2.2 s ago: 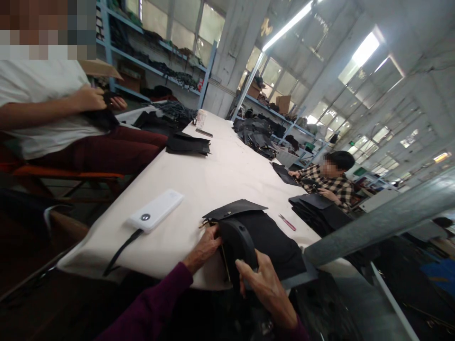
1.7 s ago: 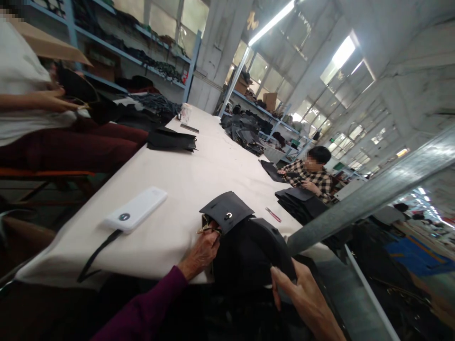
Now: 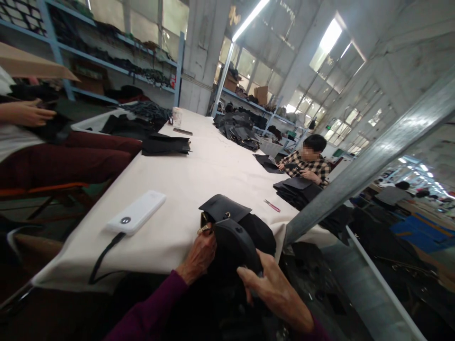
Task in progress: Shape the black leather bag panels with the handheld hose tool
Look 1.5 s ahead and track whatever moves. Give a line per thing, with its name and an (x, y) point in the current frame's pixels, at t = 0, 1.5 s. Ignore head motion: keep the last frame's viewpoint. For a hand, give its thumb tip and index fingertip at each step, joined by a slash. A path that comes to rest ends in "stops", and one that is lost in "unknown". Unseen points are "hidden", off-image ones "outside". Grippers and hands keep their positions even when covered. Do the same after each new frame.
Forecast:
black handheld hose tool: (240, 246) (263, 235)
black leather bag panel: (231, 232) (207, 288)
left hand: (214, 238)/(222, 234) (175, 301)/(175, 294)
right hand: (241, 267)/(245, 270) (265, 247)/(267, 261)

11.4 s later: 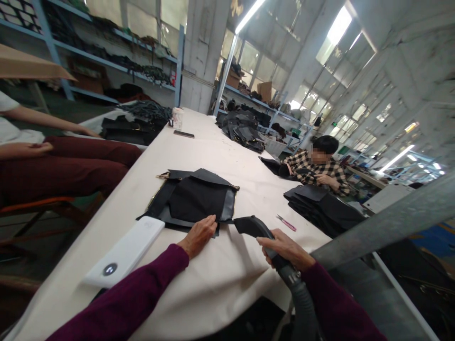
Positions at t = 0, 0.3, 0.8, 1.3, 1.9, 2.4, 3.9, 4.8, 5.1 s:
black handheld hose tool: (256, 229) (248, 231) (264, 240) (271, 240) (217, 197) (204, 199) (220, 182) (206, 187) (214, 178)
black leather bag panel: (199, 199) (198, 198) (200, 200) (211, 236) (211, 237) (210, 237) (212, 231) (211, 236) (211, 236)
left hand: (212, 227)/(217, 225) (212, 227)/(216, 227) (203, 237)/(215, 227) (240, 281)/(238, 279) (190, 210)/(194, 203) (191, 208)/(192, 202) (191, 211)/(193, 204) (196, 211)/(199, 201) (196, 212)/(200, 202)
right hand: (259, 238)/(264, 250) (250, 239)/(257, 246) (268, 248)/(271, 258) (275, 257)/(281, 272) (214, 204)/(223, 210) (201, 206)/(212, 208) (220, 184)/(224, 191) (206, 188)/(211, 192) (213, 177)/(216, 183)

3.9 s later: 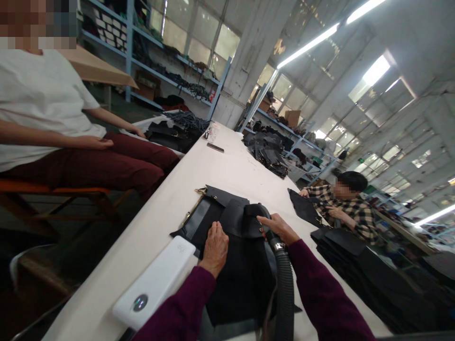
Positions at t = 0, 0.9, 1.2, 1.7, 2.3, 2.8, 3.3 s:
black handheld hose tool: (257, 214) (241, 214) (249, 205) (251, 202) (257, 196) (246, 199) (246, 196)
black leather bag panel: (240, 270) (239, 276) (238, 276) (238, 267) (240, 261) stops
right hand: (258, 217)/(261, 225) (241, 215)/(244, 221) (248, 205)/(250, 211) (251, 201)/(252, 208) (253, 196)/(255, 199) (244, 200)/(246, 203) (245, 198)/(247, 201)

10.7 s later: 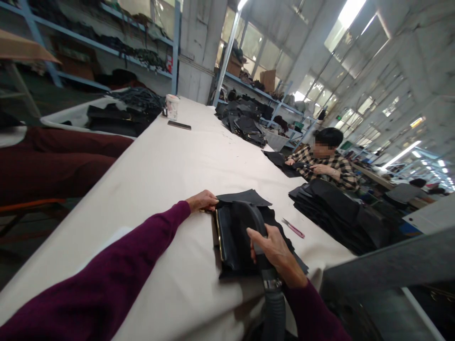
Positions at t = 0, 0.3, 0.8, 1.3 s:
black handheld hose tool: (250, 220) (237, 220) (284, 274) outside
black leather bag panel: (242, 237) (253, 232) (249, 235) (252, 236)
left hand: (222, 203)/(215, 209) (222, 203)/(215, 209) (221, 207)/(216, 211) (220, 214)/(221, 215)
right hand: (250, 229)/(253, 241) (234, 227)/(238, 238) (290, 302)/(297, 318) outside

